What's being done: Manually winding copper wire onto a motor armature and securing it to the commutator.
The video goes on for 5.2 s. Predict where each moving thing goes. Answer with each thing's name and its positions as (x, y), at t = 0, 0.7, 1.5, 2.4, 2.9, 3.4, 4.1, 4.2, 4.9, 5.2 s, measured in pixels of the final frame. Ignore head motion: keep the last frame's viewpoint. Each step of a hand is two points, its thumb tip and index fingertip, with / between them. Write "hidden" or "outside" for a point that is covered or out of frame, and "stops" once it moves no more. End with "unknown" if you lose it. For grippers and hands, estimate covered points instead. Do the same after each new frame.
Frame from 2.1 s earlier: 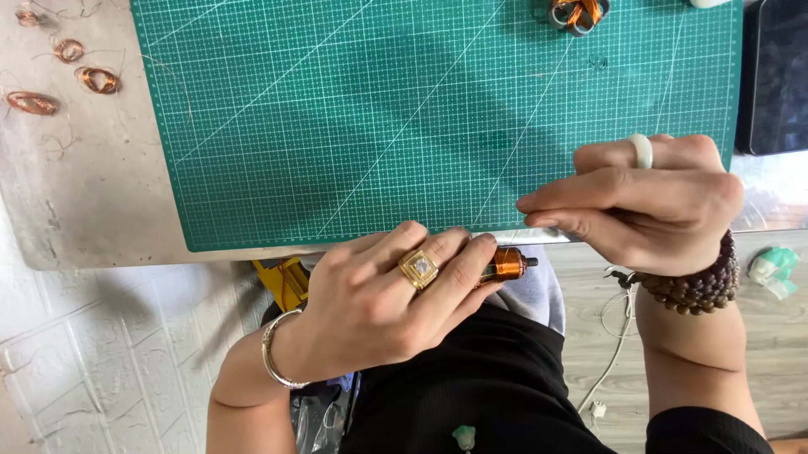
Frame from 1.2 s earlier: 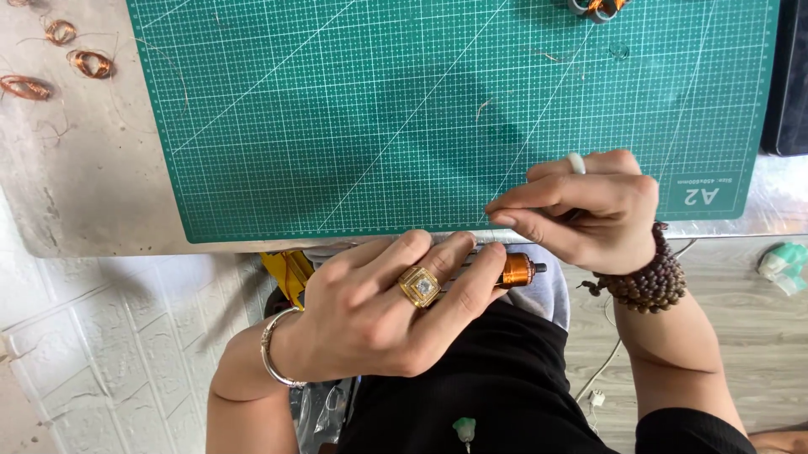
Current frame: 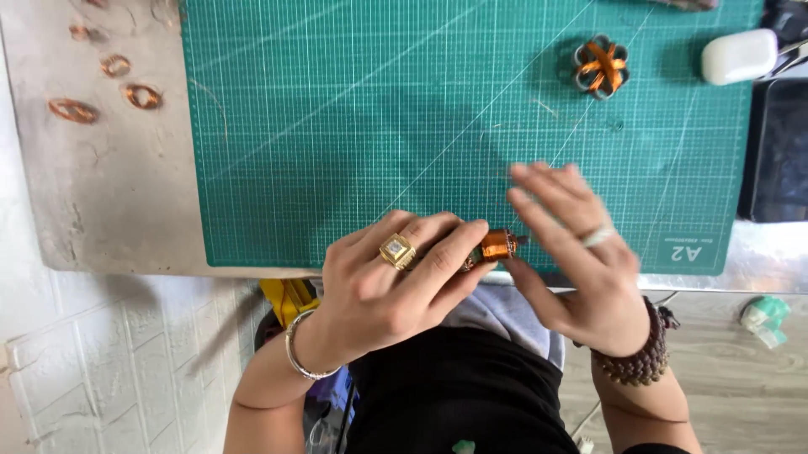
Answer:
copper-wound motor armature: (465, 251) (478, 230) outside outside outside outside outside outside outside outside
left hand: (491, 257)/(481, 223) (488, 253)/(494, 201) outside unknown
right hand: (507, 254)/(512, 194) (504, 233)/(520, 199) outside outside outside outside outside outside outside outside

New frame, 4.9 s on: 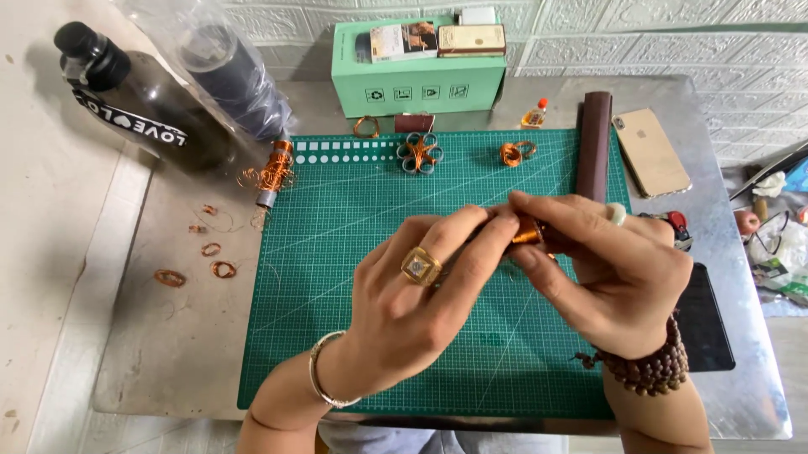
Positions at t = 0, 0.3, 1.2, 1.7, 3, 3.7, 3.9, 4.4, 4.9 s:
copper-wound motor armature: (490, 240) (488, 244) (485, 262) (501, 256) (505, 249) (505, 255) (505, 253) (502, 256) (503, 259)
left hand: (500, 235)/(507, 215) (495, 237)/(505, 215) (491, 254)/(504, 239) (508, 242)/(517, 228) (511, 233)/(523, 221) (505, 237)/(519, 225) (503, 233)/(516, 223) (508, 243)/(511, 226) (512, 256)/(512, 228)
right hand: (512, 246)/(525, 198) (515, 247)/(526, 203) (518, 270)/(532, 230) (526, 258)/(536, 223) (534, 247)/(542, 202) (580, 235)/(560, 196) (532, 249)/(534, 215) (524, 263)/(540, 223) (528, 263)/(540, 228)

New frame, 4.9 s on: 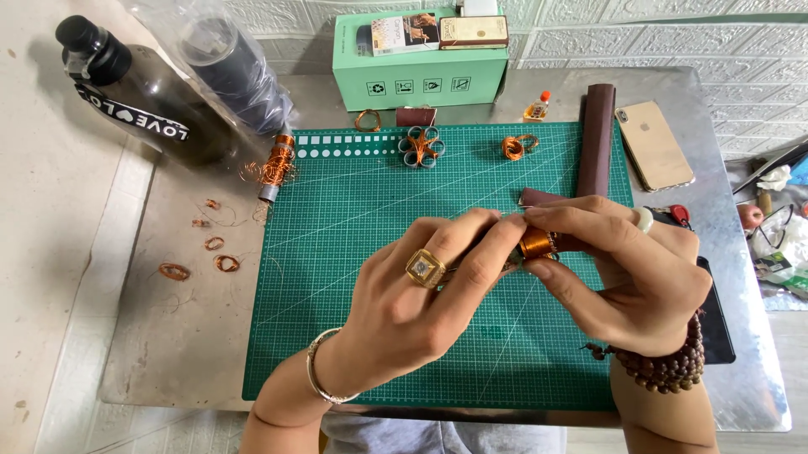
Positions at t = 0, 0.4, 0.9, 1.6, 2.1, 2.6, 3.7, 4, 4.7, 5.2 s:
copper-wound motor armature: (502, 251) (509, 251) (500, 254) (505, 254) (503, 252) (488, 245) (445, 224) (447, 226) (460, 210) (467, 214)
left hand: (512, 248)/(512, 220) (513, 242)/(520, 225) (505, 236)/(507, 218) (513, 250)/(516, 222) (511, 239)/(514, 220) (513, 273)/(502, 207) (470, 233)/(481, 208) (471, 235)/(486, 206) (486, 232)/(480, 180) (486, 216)/(493, 212)
right hand: (528, 255)/(540, 220) (531, 250)/(544, 219) (523, 258)/(538, 225) (536, 253)/(538, 225) (538, 239)/(535, 216) (562, 233)/(506, 176) (502, 227)/(499, 220) (505, 229)/(503, 222) (517, 227)/(517, 227) (516, 238)/(516, 229)

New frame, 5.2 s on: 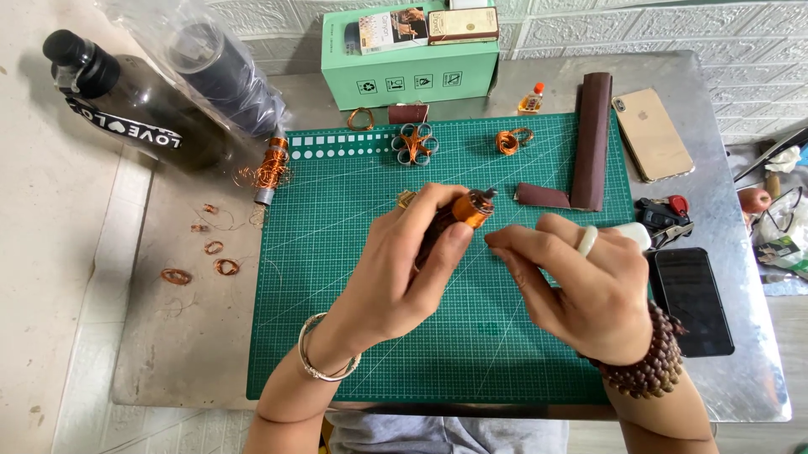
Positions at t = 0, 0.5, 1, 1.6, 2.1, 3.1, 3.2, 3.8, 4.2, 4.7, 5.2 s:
copper-wound motor armature: (451, 224) (465, 260) (475, 283) (481, 284) (472, 277) (477, 261) (478, 259) (478, 249) (480, 253) (494, 298) (496, 295)
left hand: (467, 228)/(478, 220) (488, 276)/(482, 232) (492, 292)/(480, 265) (502, 297)/(495, 263) (499, 294)/(486, 256) (501, 267)/(481, 227) (503, 259)/(483, 226) (480, 244)/(488, 225) (485, 245)/(488, 229) (531, 326)/(518, 267) (527, 305)/(504, 266)
right hand: (502, 246)/(501, 236) (498, 254)/(490, 241) (500, 260)/(502, 254) (504, 244)/(508, 247) (507, 240)/(508, 244) (506, 263)/(514, 219) (505, 260)/(520, 220) (511, 253)/(514, 206) (514, 262)/(509, 220) (527, 262)/(513, 254) (521, 253)/(516, 246)

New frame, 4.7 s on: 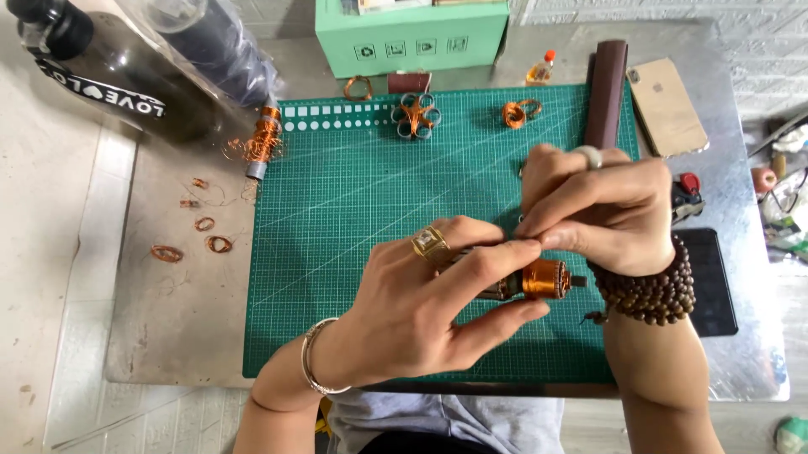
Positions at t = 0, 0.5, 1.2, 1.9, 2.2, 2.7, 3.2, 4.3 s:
copper-wound motor armature: (505, 280) (508, 277) (485, 237) (475, 231) (469, 223) (472, 221) (455, 194) (478, 221)
left hand: (544, 310)/(532, 246) (542, 287)/(517, 245) (501, 256)/(519, 192) (481, 233)/(515, 196) (469, 222)/(507, 197) (476, 220)/(509, 192) (483, 210)/(482, 167) (498, 228)/(489, 195)
right hand: (541, 241)/(525, 233) (535, 232)/(529, 224) (530, 203)/(517, 200) (522, 205)/(515, 204) (506, 226)/(518, 210) (505, 231)/(511, 204) (516, 196)/(513, 197) (524, 213)/(509, 206)

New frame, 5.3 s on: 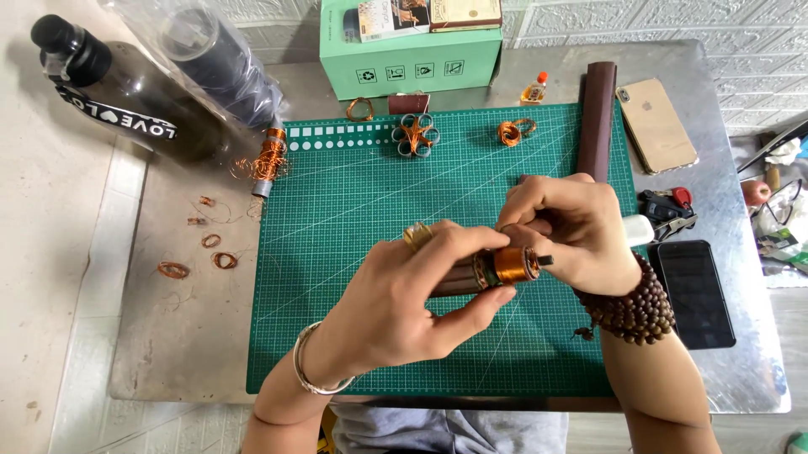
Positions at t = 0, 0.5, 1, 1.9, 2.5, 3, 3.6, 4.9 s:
copper-wound motor armature: (477, 271) (479, 281) (492, 293) (469, 260) (423, 218) (442, 223) (456, 214) (487, 290)
left hand: (507, 296)/(501, 244) (513, 289)/(487, 255) (524, 300)/(504, 273) (504, 293)/(481, 232) (456, 233)/(449, 192) (477, 238)/(473, 199) (479, 239)/(473, 181) (505, 301)/(490, 274)
right hand: (504, 224)/(512, 238) (508, 227)/(512, 239) (499, 211)/(509, 224) (501, 206)/(501, 212) (508, 200)/(490, 167) (496, 219)/(502, 226) (501, 229)/(501, 221) (498, 230)/(500, 244)

